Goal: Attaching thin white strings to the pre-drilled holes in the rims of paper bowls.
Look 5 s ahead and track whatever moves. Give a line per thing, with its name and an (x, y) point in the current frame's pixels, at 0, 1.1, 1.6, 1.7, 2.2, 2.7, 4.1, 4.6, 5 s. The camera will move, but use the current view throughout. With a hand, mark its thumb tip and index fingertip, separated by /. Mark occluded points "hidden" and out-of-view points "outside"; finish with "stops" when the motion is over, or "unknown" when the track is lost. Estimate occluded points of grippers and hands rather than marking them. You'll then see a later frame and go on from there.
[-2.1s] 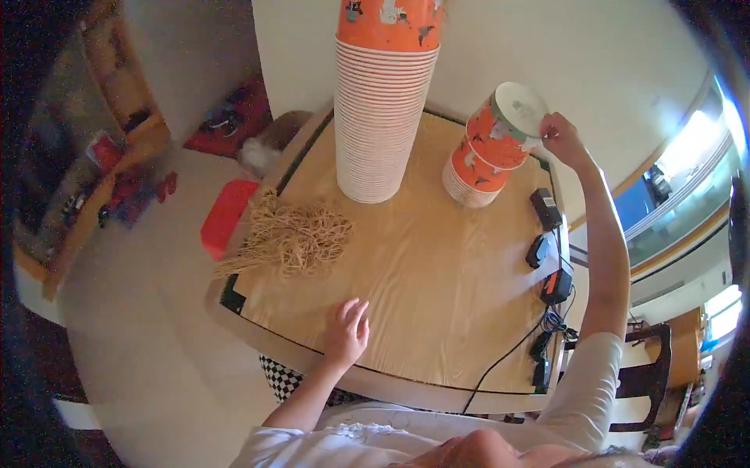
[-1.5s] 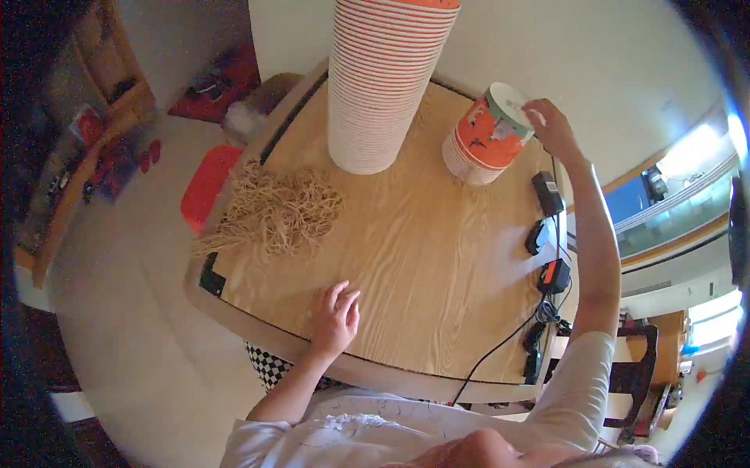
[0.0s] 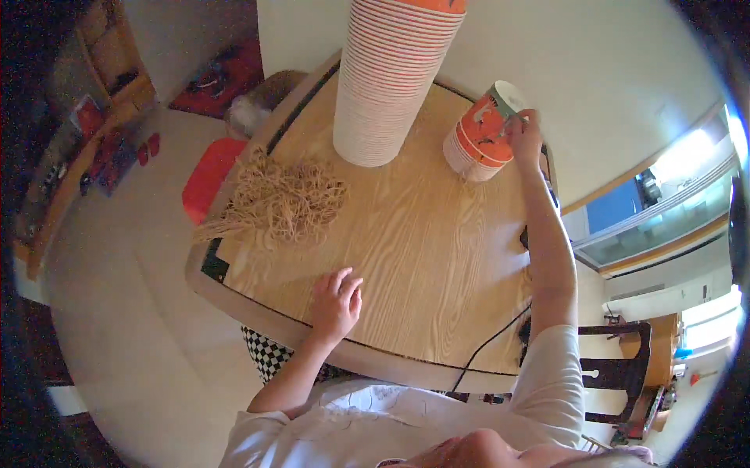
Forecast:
orange paper bowl with green base: (434, 5) hidden hidden hidden hidden hidden outside (470, 137) (363, 248)
left hand: (358, 294)/(358, 281) (354, 295)/(356, 283) (355, 294)/(357, 281) (354, 294)/(357, 281) (353, 293)/(357, 281) (357, 289)/(360, 278) (365, 294)/(367, 284) (350, 277)/(351, 259) (308, 318)/(327, 274)
right hand: (514, 118)/(518, 114) (524, 132)/(525, 126) (524, 139)/(527, 129) (522, 141)/(527, 130) (520, 148)/(526, 127) (533, 129)/(532, 108) unknown

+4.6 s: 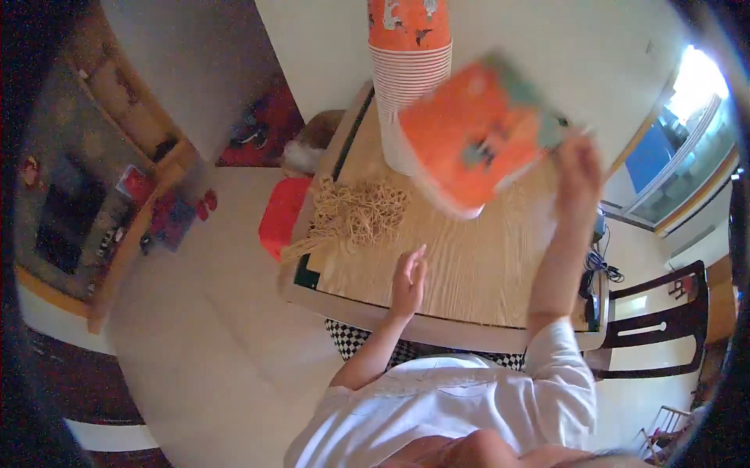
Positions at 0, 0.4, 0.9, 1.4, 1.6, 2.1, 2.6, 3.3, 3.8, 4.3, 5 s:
orange paper bowl with green base: (483, 131) (464, 231) (491, 234) (531, 234) (517, 191) (453, 175) (475, 178) stops
orange paper bowl with green base: hidden (411, 266) (413, 255) (404, 246) (399, 241) (435, 272) (469, 276) stops
thin beige string: hidden hidden hidden hidden hidden hidden hidden hidden (328, 168) (334, 281) (456, 293)
left hand: (424, 263)/(423, 249) (398, 290)/(406, 259) (410, 276)/(419, 277) (391, 288)/(397, 285) (347, 297)/(359, 295) (441, 317)/(444, 307) (442, 321)/(439, 304) (385, 241)/(376, 241) (286, 137)/(288, 141) (284, 252)/(287, 245) (452, 312)/(445, 270)
right hand: (562, 143)/(564, 137) (480, 214)/(484, 215) (494, 203)/(496, 204) (516, 195)/(518, 195) (531, 168)/(525, 164) (476, 184)/(471, 184) (498, 207)/(503, 199) (498, 205)/(499, 200) (497, 206)/(498, 200) (550, 180)/(553, 174) (470, 306)/(463, 300)

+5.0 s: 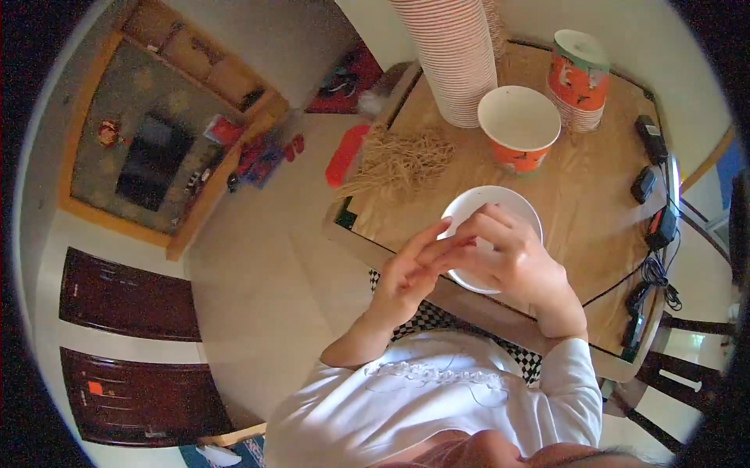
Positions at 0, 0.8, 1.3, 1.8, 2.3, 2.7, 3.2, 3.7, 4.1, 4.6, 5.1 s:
orange paper bowl with green base: (491, 238) (491, 238) (491, 238) (491, 237) (460, 250) (461, 250) (459, 249) (456, 251) (429, 234) (432, 234) (435, 237)
thin beige string: (451, 248) (452, 271) (427, 250) (430, 232) (449, 221) (460, 220) (456, 213) (433, 197) (440, 213) (396, 242) (398, 244)
left hand: (442, 270)/(446, 220) (455, 244)/(454, 208) (433, 238)/(435, 236) (429, 233)/(428, 233) (448, 227)/(449, 224) (461, 227)/(459, 226) (456, 222)/(454, 216) (425, 200)/(425, 203) (439, 217)/(436, 217) (462, 224)/(458, 219) (463, 227)/(464, 221)
right hand: (466, 269)/(455, 258) (455, 250)/(459, 239) (499, 207)/(500, 192) (504, 195)/(502, 171) (479, 230)/(473, 205) (478, 224)/(478, 215) (476, 213)/(478, 208) (482, 204)/(487, 187) (485, 193)/(488, 187) (494, 219)/(492, 209) (493, 223)/(491, 212)

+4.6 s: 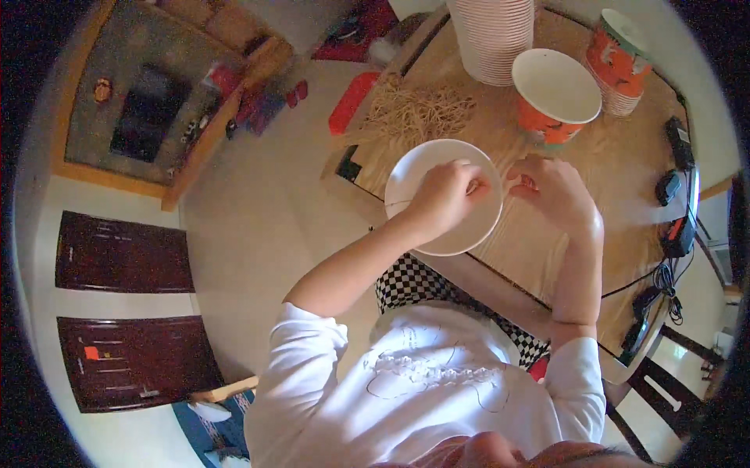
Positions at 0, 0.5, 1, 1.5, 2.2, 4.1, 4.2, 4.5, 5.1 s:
orange paper bowl with green base: (444, 197) (443, 200) (446, 198) (444, 199) (467, 237) (504, 264) stops
thin beige string: (404, 202) (405, 204) (405, 203) (405, 204) (500, 180) (490, 202) (490, 202) (491, 196) (485, 197)
left hand: (482, 191)/(477, 184) (483, 194)/(484, 187) (486, 190)/(488, 185) (486, 190)/(487, 184) (485, 170)/(479, 167) (494, 192)/(496, 193) (493, 192)/(495, 194) (486, 187)/(492, 190) (480, 181)/(489, 188)
right hand: (518, 191)/(516, 178) (516, 195)/(514, 181) (516, 193)/(514, 183) (509, 196)/(510, 185) (515, 179)/(516, 172) (499, 178)/(501, 175) (500, 176)/(501, 172) (496, 187)/(488, 177) (498, 182)/(494, 176)

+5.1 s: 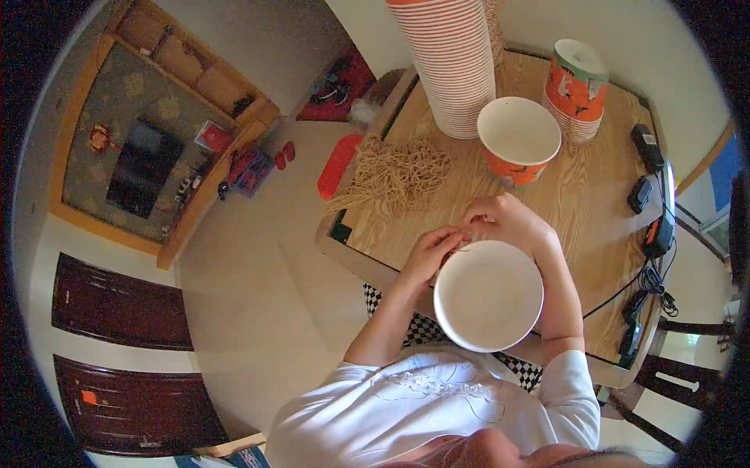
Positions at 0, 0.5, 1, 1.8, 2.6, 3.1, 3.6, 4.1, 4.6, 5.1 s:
orange paper bowl with green base: (489, 296) (488, 295) (485, 294) (480, 295) (475, 294) stops
thin beige string: (464, 245) (467, 243) (465, 241) (463, 239) (450, 242) (448, 238) stops
left hand: (458, 232)/(467, 236) (465, 234)/(469, 235) (464, 233)/(468, 234) (455, 244)/(460, 237) (442, 227)/(445, 231) (434, 228)/(442, 232) (436, 229)/(445, 229) (442, 232)/(445, 229) (440, 227)/(445, 228) (439, 226)/(448, 224)
right hand: (473, 230)/(469, 225) (471, 227)/(472, 223) (470, 227)/(466, 222) (467, 228)/(466, 223) (461, 236)/(461, 229) (457, 238)/(457, 229) stops

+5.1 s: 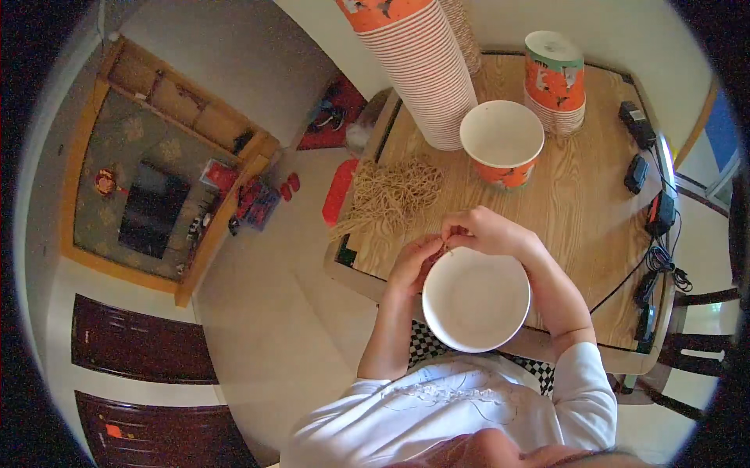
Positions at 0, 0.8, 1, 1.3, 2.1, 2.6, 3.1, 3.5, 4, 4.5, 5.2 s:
left hand: (436, 240)/(446, 237) (434, 241)/(436, 241) (434, 240)/(435, 240) (433, 240)/(435, 242) (437, 250)/(439, 246) (437, 246)/(434, 243) (438, 248)/(443, 247) (437, 247)/(439, 243) (433, 247)/(433, 245) (436, 250)/(435, 247) (430, 249)/(429, 246)
right hand: (453, 244)/(451, 238) (450, 239)/(448, 233) (453, 244)/(450, 237) (453, 242)/(452, 237) (455, 246)/(453, 241) (452, 251)/(451, 243) (450, 248)/(451, 240) (446, 242)/(446, 236) (447, 250)/(447, 242) (447, 249)/(448, 241) (452, 263)/(452, 249)

